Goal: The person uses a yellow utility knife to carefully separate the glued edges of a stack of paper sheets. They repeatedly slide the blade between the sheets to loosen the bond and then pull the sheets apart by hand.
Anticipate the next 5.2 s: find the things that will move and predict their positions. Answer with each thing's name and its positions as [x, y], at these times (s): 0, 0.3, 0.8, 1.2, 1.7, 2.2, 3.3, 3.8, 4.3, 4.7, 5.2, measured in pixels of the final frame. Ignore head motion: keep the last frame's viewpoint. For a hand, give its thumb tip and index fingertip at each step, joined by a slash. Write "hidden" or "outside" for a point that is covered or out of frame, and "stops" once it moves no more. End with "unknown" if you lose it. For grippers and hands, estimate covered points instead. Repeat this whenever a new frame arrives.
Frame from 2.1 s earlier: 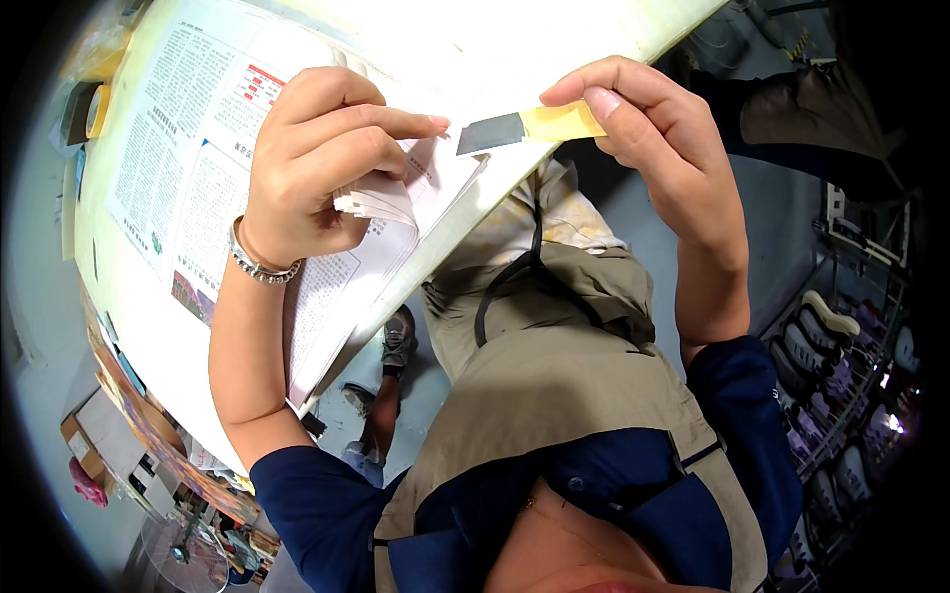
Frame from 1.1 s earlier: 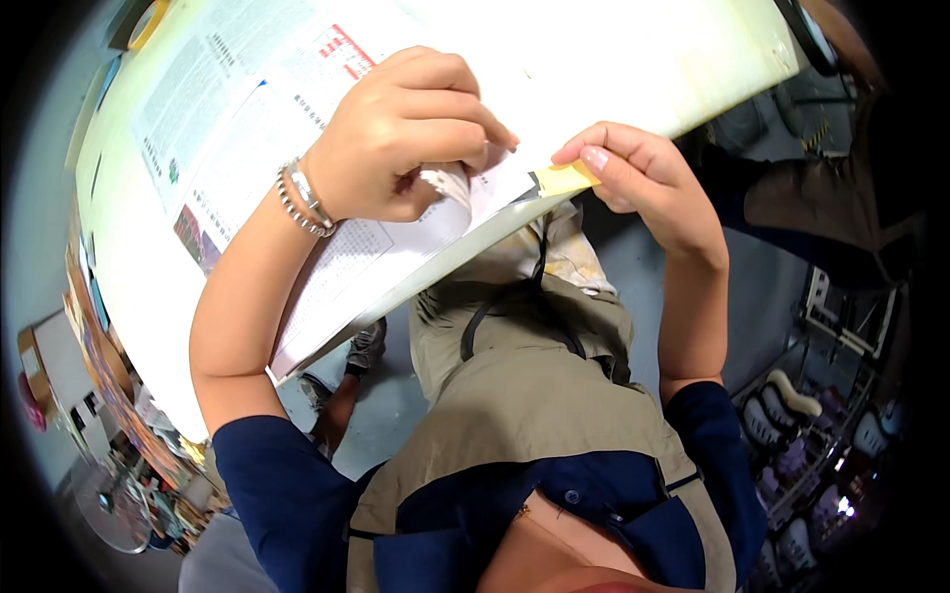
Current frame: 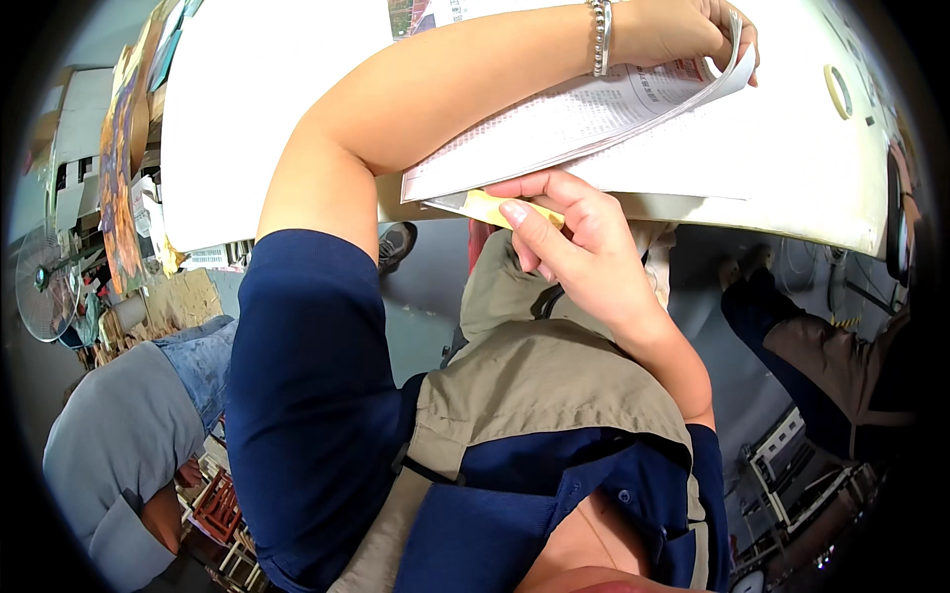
yellow utility knife: [484, 206] [465, 233] [762, 261] [743, 243] [745, 246] [745, 244] [741, 206] [640, 203] [477, 208] [566, 259] [755, 243]
stack of newspaper sheets: [557, 96] [561, 97] [626, 38] [640, 48] [645, 46] [637, 42] [637, 52] [578, 100] [531, 106] [558, 93] [637, 50]
left hand: [726, 74]/[742, 74] [733, 73]/[746, 74] [705, 137]/[693, 119] [672, 139]/[678, 128] [664, 115]/[704, 136] [661, 132]/[690, 134] [679, 146]/[704, 145] [710, 107]/[712, 110] [728, 55]/[722, 35] [716, 65]/[694, 62] [683, 129]/[689, 124]
right hand: [509, 207]/[490, 200] [492, 230]/[473, 225] [770, 286]/[768, 264] [751, 264]/[747, 242] [757, 266]/[753, 248] [754, 265]/[752, 245] [761, 209]/[736, 195] [665, 207]/[640, 196] [496, 214]/[478, 210] [610, 259]/[587, 246] [769, 265]/[763, 247]

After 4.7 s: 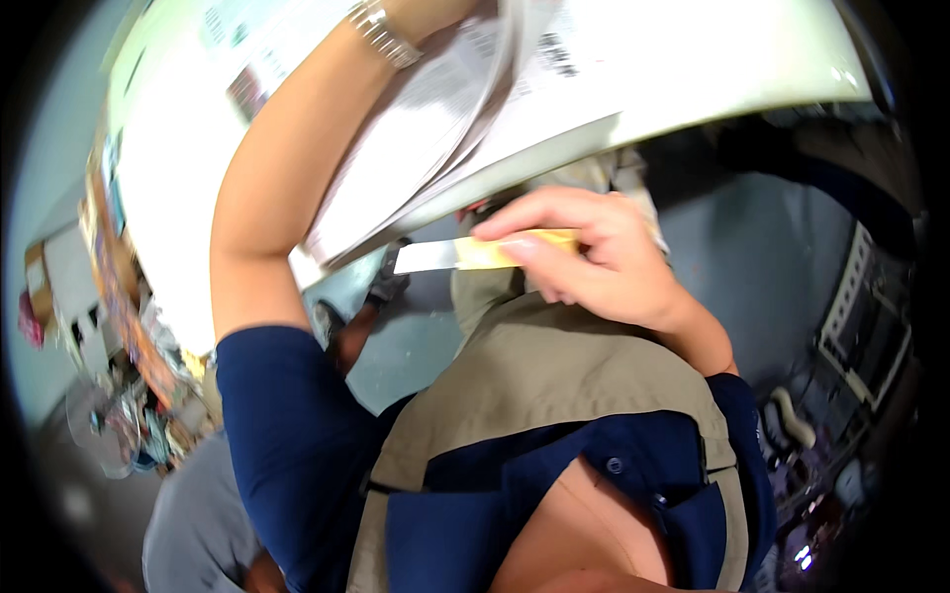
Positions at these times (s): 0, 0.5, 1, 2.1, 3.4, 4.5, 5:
yellow utility knife: [472, 254] [713, 146] [711, 141] [713, 123] [721, 84] [662, 112] [552, 156]
stack of newspaper sheets: [408, 89] [446, 5] outside outside outside [423, 7] [435, 87]
left hand: outside [557, 55]/[565, 45] [541, 60]/[553, 47] [533, 61]/[569, 50] [538, 65]/[566, 45] [575, 61]/[598, 55] [565, 25]/[593, 31]
right hand: [519, 236]/[494, 229] [740, 166]/[726, 146] [736, 162]/[721, 140] [729, 154]/[711, 130] [765, 110]/[737, 77] [685, 87]/[657, 98] [582, 141]/[562, 150]

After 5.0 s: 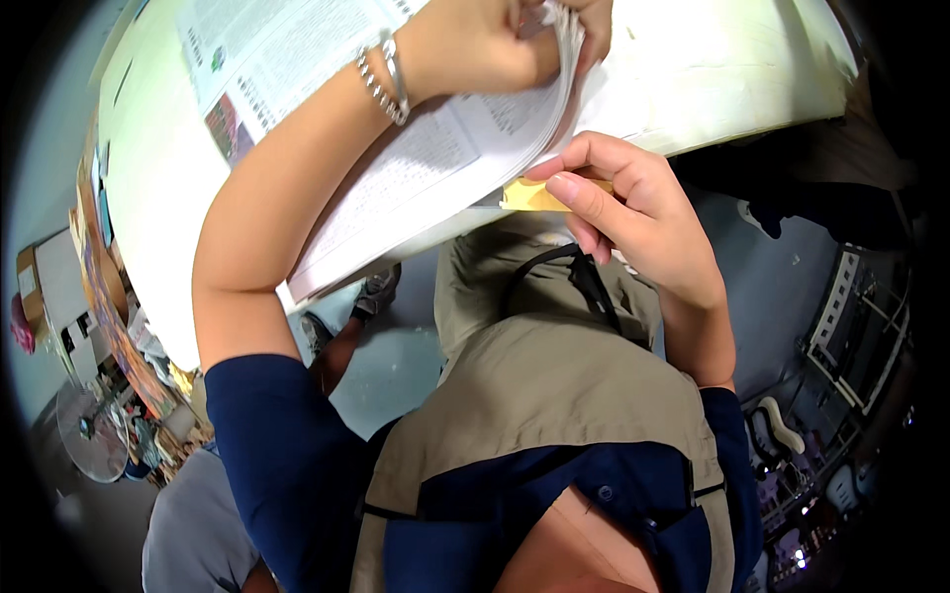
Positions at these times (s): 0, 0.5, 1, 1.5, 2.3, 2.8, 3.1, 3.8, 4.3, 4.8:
yellow utility knife: [524, 194] [371, 267] [368, 316] [699, 178] [696, 168] [700, 172] [698, 172] [698, 168] [693, 173] [682, 129]
stack of newspaper sheets: [401, 126] [379, 154] [370, 143] [409, 46] [424, 28] [420, 26] [422, 25] [418, 25] [416, 24] [425, 25]
left hand: [536, 52]/[567, 58] outside outside [502, 87]/[543, 86] [499, 88]/[550, 86] [512, 87]/[542, 87] [510, 90]/[543, 89] [510, 90]/[539, 90] [510, 89]/[541, 91] [520, 90]/[559, 91]
right hand: [554, 179]/[535, 186] [386, 262]/[390, 261] [387, 299]/[382, 301] [728, 197]/[715, 180] [723, 183]/[708, 167] [730, 189]/[716, 170] [725, 187]/[712, 171] [726, 185]/[713, 169] [718, 192]/[707, 173] [713, 110]/[680, 110]

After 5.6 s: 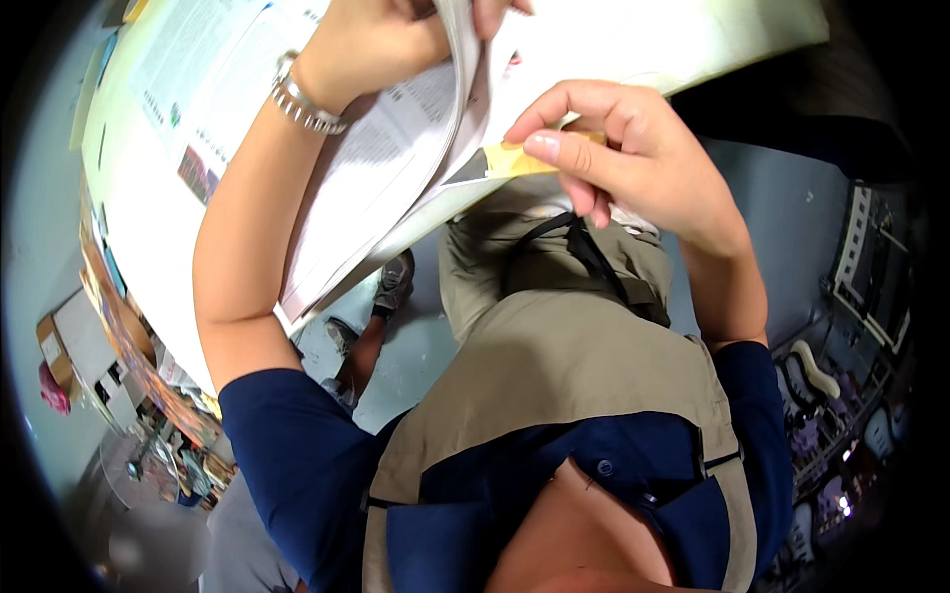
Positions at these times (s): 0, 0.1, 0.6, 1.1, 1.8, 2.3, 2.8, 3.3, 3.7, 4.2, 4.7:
yellow utility knife: [508, 160] [460, 191] [330, 295] [455, 249] [656, 123] [657, 125] [654, 122] [647, 73] [592, 11] [573, 25] [657, 76]
stack of newspaper sheets: [334, 126] [326, 133] [315, 177] [321, 136] [326, 53] [326, 49] [328, 48] [320, 53] [313, 51] [306, 49] [318, 51]
left hand: [470, 36]/[466, 33] [501, 11]/[459, 12] outside outside [459, 79]/[468, 61] [453, 83]/[468, 66] [435, 83]/[472, 52] [444, 87]/[471, 69] [442, 87]/[467, 67] [443, 104]/[453, 65] [450, 102]/[465, 66]
right hand: [528, 137]/[508, 146] [483, 175]/[468, 179] [340, 287]/[349, 289] [495, 239]/[476, 233] [694, 135]/[673, 121] [693, 136]/[673, 122] [690, 133]/[668, 116] [682, 116]/[662, 87] [552, 85]/[561, 78] [536, 85]/[551, 99] [716, 66]/[666, 58]

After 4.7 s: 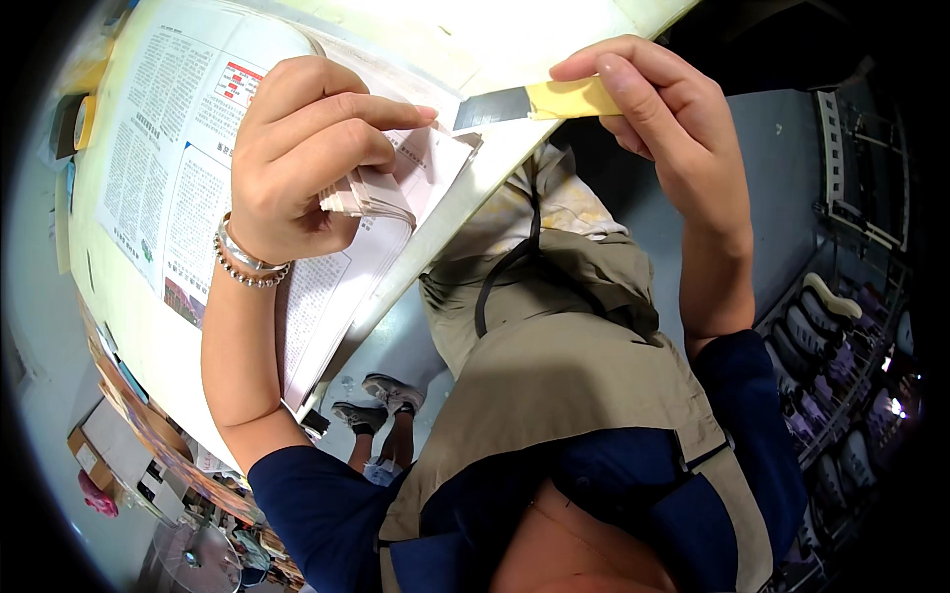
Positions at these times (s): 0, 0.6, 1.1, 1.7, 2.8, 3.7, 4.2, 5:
yellow utility knife: [546, 101] [536, 94] [496, 124] [489, 153] [362, 381] [546, 152] [551, 160] [542, 87]
stack of newspaper sheets: [233, 193] [236, 191] [241, 193] [242, 202] [280, 286] [238, 191] stops
left hand: [362, 195]/[362, 160] [367, 193]/[366, 160] [394, 178]/[380, 154] [374, 189]/[380, 156] [275, 57]/[272, 48] [335, 203]/[351, 174] [347, 199]/[358, 166] [361, 187]/[358, 160]
right hand: [604, 66]/[554, 74] [574, 48]/[532, 76] [506, 74]/[481, 108] [502, 115]/[475, 139] [372, 359]/[373, 360] [584, 153]/[562, 142] [595, 161]/[574, 147] [590, 124]/[548, 106]

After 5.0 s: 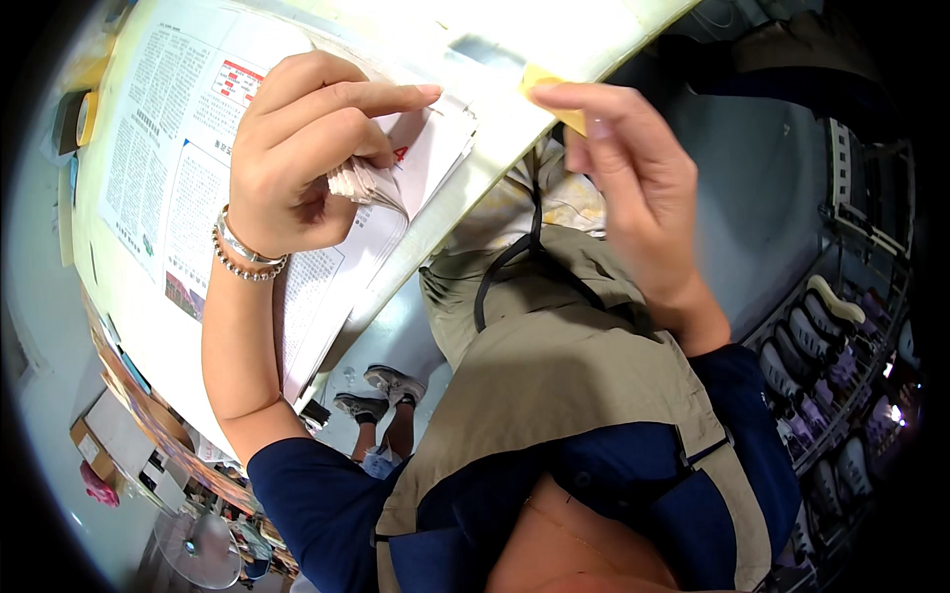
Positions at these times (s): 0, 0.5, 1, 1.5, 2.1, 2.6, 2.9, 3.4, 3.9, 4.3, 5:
yellow utility knife: [537, 83] [439, 63] [492, 20] [450, 60] [568, 18] [538, 79] [500, 100] [503, 126] [395, 265] [327, 358] [605, 140]
stack of newspaper sheets: [233, 190] [218, 190] [214, 198] [211, 207] [216, 201] [223, 198] [229, 201] [236, 203] [286, 252] [305, 240] [243, 234]
left hand: [356, 184]/[352, 157] [350, 199]/[345, 163] [351, 191]/[336, 164] [351, 194]/[336, 169] [344, 185]/[342, 163] [349, 182]/[355, 158] [360, 164]/[376, 152] [355, 158]/[381, 139] [334, 97]/[361, 90] [318, 32]/[299, 26] [362, 153]/[367, 149]
right hand: [587, 122]/[543, 103] [435, 141]/[450, 140] [441, 141]/[459, 113] [436, 140]/[445, 138] [624, 48]/[573, 9] [577, 38]/[540, 60] [512, 55]/[493, 82] [514, 89]/[490, 112] [401, 251]/[397, 251] [334, 351]/[333, 344] [645, 149]/[620, 128]

